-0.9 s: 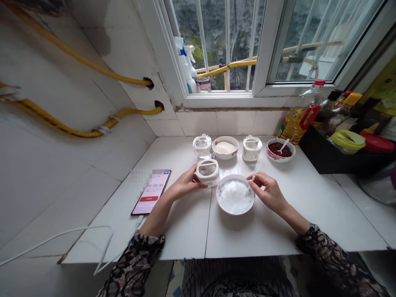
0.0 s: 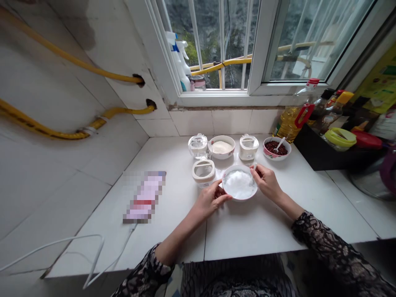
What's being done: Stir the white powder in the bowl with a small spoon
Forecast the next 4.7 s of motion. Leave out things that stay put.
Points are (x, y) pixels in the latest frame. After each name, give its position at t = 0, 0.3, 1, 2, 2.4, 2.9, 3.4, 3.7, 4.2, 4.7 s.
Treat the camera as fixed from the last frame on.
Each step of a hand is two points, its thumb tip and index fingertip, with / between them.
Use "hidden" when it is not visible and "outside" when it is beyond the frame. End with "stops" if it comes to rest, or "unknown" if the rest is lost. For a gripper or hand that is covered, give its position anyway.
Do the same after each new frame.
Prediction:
small white plastic spoon: (249, 171) (248, 169) (250, 170) (249, 167) (247, 169) (248, 168) (247, 169) (246, 169) (228, 161) (218, 168)
left hand: (232, 195)/(229, 184) (226, 200)/(223, 189) (204, 186)/(204, 169) (199, 182)/(191, 171) (206, 185)/(202, 169) (219, 201)/(231, 193) stops
right hand: (250, 169)/(250, 173) (249, 167)/(248, 170) (255, 164)/(252, 166) (259, 164)/(255, 165) (258, 167)/(255, 169) (261, 168)/(254, 170) (257, 165)/(253, 168) (259, 163)/(256, 165) (243, 158)/(238, 158) (235, 168)/(226, 169)

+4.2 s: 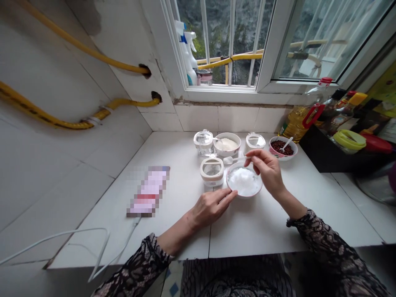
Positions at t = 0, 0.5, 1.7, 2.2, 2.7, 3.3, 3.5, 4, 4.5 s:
small white plastic spoon: (236, 159) (226, 166) (251, 166) (254, 166) (250, 168) (222, 162) (215, 168) (256, 166) (250, 169)
right hand: (252, 157)/(247, 157) (244, 167)/(235, 168) (265, 160)/(261, 162) (266, 158)/(262, 162) (263, 161)/(259, 163) (239, 161)/(232, 163) (231, 174)/(221, 175) (267, 160)/(261, 166) (259, 164)/(254, 169)

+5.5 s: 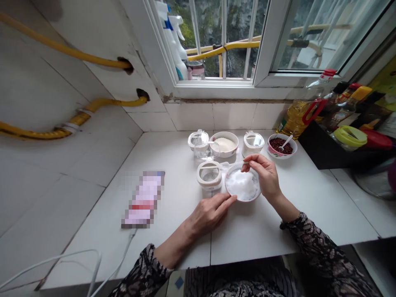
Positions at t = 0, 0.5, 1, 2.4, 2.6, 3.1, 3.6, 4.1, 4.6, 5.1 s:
small white plastic spoon: (233, 164) (227, 168) (245, 173) (246, 168) (237, 163) (230, 167) (241, 174) (245, 168) (217, 176) (247, 174)
right hand: (250, 161)/(245, 161) (245, 172)/(236, 173) (255, 171)/(249, 176) (259, 162)/(256, 163) (253, 160)/(249, 160) (248, 168)/(240, 171) (251, 169)/(246, 174) (259, 161)/(255, 163) (234, 177)/(223, 180) (260, 167)/(254, 173)

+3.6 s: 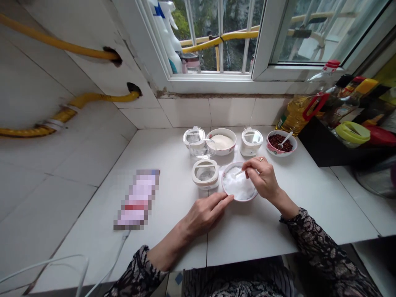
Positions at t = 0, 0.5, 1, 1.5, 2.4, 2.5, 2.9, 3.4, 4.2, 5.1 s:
pink-rimmed bowl of white powder: (240, 182) (240, 182) (240, 182) (240, 182) (240, 182) (240, 182) (240, 182) (240, 182) (240, 183) (241, 192)
small white plastic spoon: (239, 173) (243, 167) (213, 175) (245, 173) (220, 164) (214, 175) (240, 172) (242, 169) (244, 168) (243, 172)
left hand: (223, 205)/(234, 196) (222, 205)/(234, 196) (222, 204)/(233, 196) (222, 205)/(234, 196) (222, 205)/(234, 196) (222, 204)/(233, 196) (223, 206)/(234, 196) (223, 203)/(233, 196) (228, 202)/(232, 198) (233, 209)/(229, 202)
right hand: (250, 167)/(244, 173) (257, 159)/(254, 161) (231, 176)/(219, 179) (258, 165)/(252, 172) (239, 169)/(232, 169) (233, 177)/(222, 179) (253, 167)/(247, 173) (251, 165)/(247, 168) (254, 163)/(249, 165) (254, 164)/(251, 167)

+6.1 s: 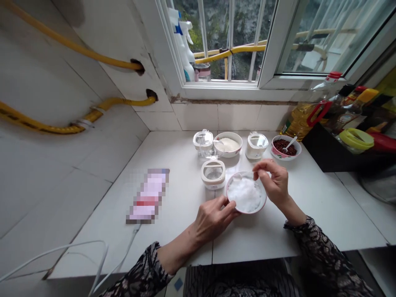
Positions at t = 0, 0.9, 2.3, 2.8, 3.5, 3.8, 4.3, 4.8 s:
small white plastic spoon: (247, 175) (246, 177) (245, 177) (248, 175) (242, 171) (223, 170) (245, 177) (248, 176)
right hand: (258, 169)/(252, 174) (256, 169)/(252, 172) (254, 172)/(248, 177) (260, 167)/(255, 170) (256, 164)/(252, 165) (239, 172)/(232, 173) (254, 172)/(249, 179) (258, 169)/(253, 172)

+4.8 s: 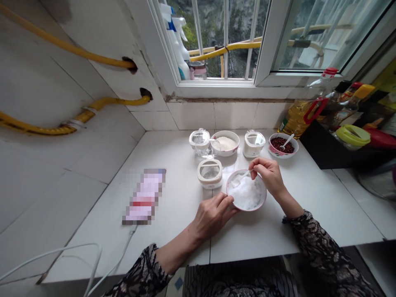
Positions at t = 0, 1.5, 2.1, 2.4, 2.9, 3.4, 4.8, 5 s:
small white plastic spoon: (245, 175) (245, 178) (245, 177) (244, 177) (245, 174) (225, 165) (251, 174) (245, 172)
right hand: (255, 167)/(250, 171) (255, 170)/(250, 176) (255, 170)/(249, 176) (254, 170)/(248, 176) (256, 167)/(251, 171) (241, 165)/(235, 166) (261, 166)/(257, 170) (259, 162)/(255, 165)

